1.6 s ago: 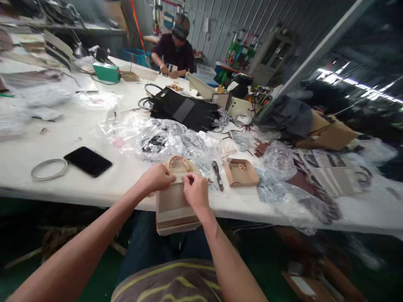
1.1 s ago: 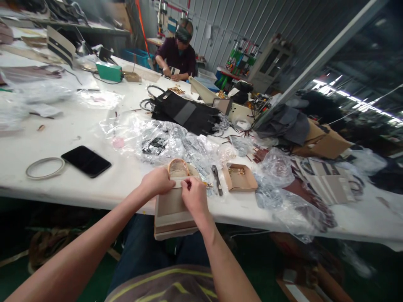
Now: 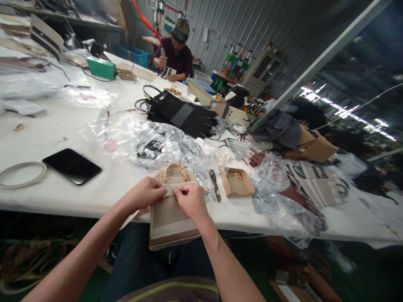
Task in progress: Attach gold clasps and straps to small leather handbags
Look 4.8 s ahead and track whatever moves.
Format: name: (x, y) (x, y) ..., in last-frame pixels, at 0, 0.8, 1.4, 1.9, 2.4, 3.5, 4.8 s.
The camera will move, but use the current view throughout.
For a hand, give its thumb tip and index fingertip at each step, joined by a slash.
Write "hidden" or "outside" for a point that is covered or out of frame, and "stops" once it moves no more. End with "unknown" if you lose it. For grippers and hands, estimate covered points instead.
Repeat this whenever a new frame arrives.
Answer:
beige fabric tape strip: (170, 191) (178, 192) (131, 222) (167, 211) (175, 217) (178, 229) (160, 205)
left hand: (166, 193)/(160, 201) (179, 184)/(169, 196) (140, 232)/(133, 243) (166, 219)/(161, 234) (170, 230)/(160, 248) (181, 238)/(160, 261) (165, 206)/(167, 228)
right hand: (175, 191)/(173, 194) (177, 191)/(175, 197) (170, 203)/(171, 190) (190, 211)/(187, 201) (190, 219)/(187, 222) (188, 219)/(186, 220) (164, 191)/(163, 195)

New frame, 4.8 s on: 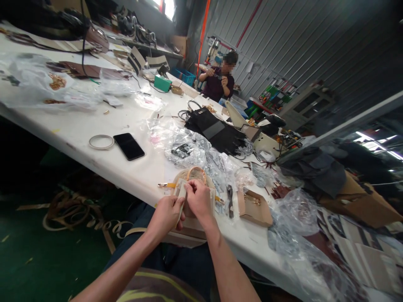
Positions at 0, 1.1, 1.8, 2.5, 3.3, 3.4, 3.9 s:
beige fabric tape strip: (182, 195) (180, 197) (202, 218) (211, 202) (209, 221) (211, 217) (212, 211)
left hand: (186, 197)/(183, 216) (192, 209)/(186, 225) (202, 227)/(191, 245) (218, 198)/(217, 212) (215, 206)/(218, 212) (215, 207)/(218, 213) (217, 208)/(216, 217)
right hand: (188, 185)/(186, 188) (183, 188)/(181, 195) (205, 214)/(202, 216) (213, 190)/(208, 193) (215, 188)/(215, 183) (214, 192)/(212, 191) (212, 198)/(211, 202)

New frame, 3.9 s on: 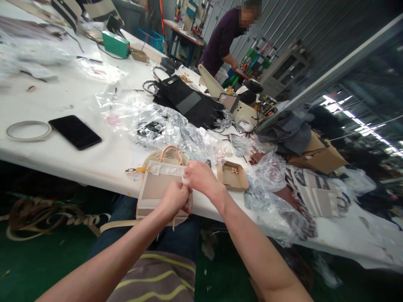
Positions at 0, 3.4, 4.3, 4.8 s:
mustard-yellow handbag panel with beige backing: (161, 191) hidden (179, 193) (174, 198)
beige fabric tape strip: (187, 189) outside outside outside
left hand: (192, 184)/(190, 194) (19, 193)/(24, 202) (50, 165)/(56, 179) (23, 157)/(22, 158)

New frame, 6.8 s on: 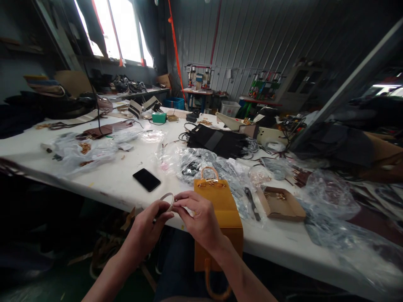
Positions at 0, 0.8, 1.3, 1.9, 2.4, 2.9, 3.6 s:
thin white tape roll: (166, 203) (161, 214) (160, 216) (150, 197) (135, 188) (133, 183) (129, 176)
left hand: (170, 212)/(169, 210) (172, 209)/(175, 214) (169, 210)/(172, 217) (154, 193)/(154, 194) (137, 193)/(138, 183) unknown
right hand: (175, 206)/(171, 208) (177, 206)/(175, 211) (174, 214)/(167, 217) (207, 196)/(206, 198) (219, 190)/(217, 181) (217, 190)/(213, 184) (216, 189)/(213, 183)

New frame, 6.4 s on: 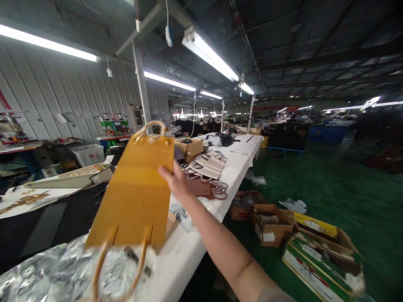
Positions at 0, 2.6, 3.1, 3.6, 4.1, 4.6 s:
mustard-yellow handbag panel with beige backing: (137, 189) (198, 168) stops
gold clasp: (156, 226) (156, 226) (156, 226) (156, 226) (157, 224) (140, 229)

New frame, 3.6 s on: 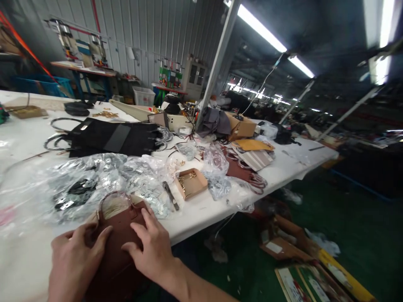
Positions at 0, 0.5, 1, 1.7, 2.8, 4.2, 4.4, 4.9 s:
reddish-brown handbag panel: (120, 245) (126, 249) (118, 252) (85, 273) (85, 273) (85, 273) (85, 273) (100, 266)
gold clasp: (188, 176) (190, 176) (183, 174) (135, 218) (133, 236) (132, 236) (139, 228) (123, 236)
left hand: (108, 224)/(97, 224) (105, 225)/(95, 228) (111, 226)/(103, 219) (130, 229)/(137, 223) (123, 244)/(130, 252) (121, 240)/(131, 242) (94, 245)/(104, 237) (97, 242)/(84, 238)
right hand: (123, 248)/(129, 225) (194, 179)/(190, 180) (184, 172)/(183, 173) (134, 222)/(137, 219) (125, 248)/(133, 228) (126, 245)/(128, 235) (133, 234)/(136, 225) (122, 243)/(112, 234)

